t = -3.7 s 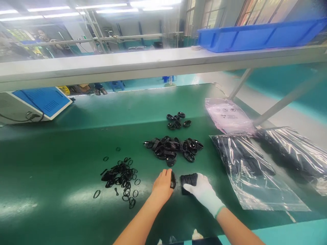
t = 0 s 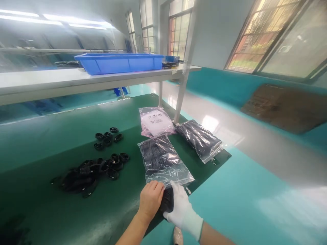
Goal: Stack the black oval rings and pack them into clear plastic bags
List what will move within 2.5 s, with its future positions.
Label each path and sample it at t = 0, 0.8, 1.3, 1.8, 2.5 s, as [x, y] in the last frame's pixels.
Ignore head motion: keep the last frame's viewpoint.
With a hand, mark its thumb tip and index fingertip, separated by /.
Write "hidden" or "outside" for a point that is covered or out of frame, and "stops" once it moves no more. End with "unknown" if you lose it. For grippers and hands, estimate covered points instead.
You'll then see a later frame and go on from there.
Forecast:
stack of black oval rings: [168, 199] [174, 173] [176, 169] [179, 174] [179, 181]
left hand: [161, 188]/[163, 189] [174, 191]/[168, 176] [174, 181]/[168, 169] [174, 183]/[173, 176] unknown
right hand: [168, 213]/[172, 183] [173, 175]/[185, 163] [173, 174]/[186, 161] [184, 180]/[189, 166] [194, 202]/[189, 182]

